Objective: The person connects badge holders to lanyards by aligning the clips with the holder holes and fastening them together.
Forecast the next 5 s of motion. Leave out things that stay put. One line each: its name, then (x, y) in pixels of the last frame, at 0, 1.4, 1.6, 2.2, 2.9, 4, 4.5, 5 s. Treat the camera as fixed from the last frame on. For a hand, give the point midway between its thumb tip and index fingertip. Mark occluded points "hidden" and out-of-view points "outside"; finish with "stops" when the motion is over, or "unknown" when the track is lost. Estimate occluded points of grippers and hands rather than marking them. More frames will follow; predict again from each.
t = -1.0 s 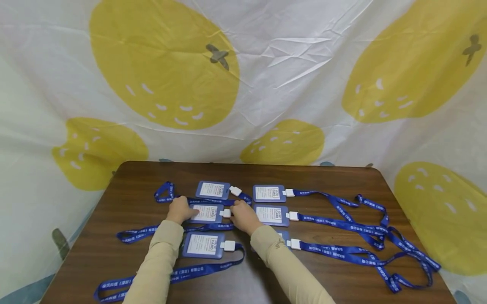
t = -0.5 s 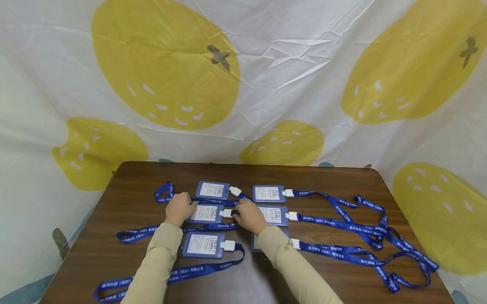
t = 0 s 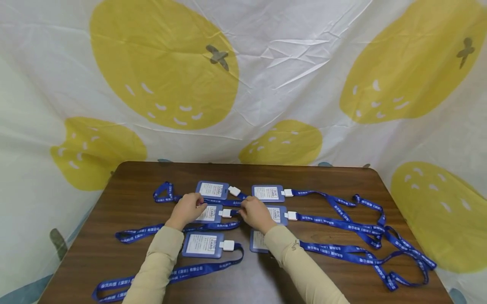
left hand: (204, 201) (205, 202) (205, 202) (205, 202) (198, 188) stops
right hand: (238, 205) (238, 188) (236, 190) (231, 191) stops

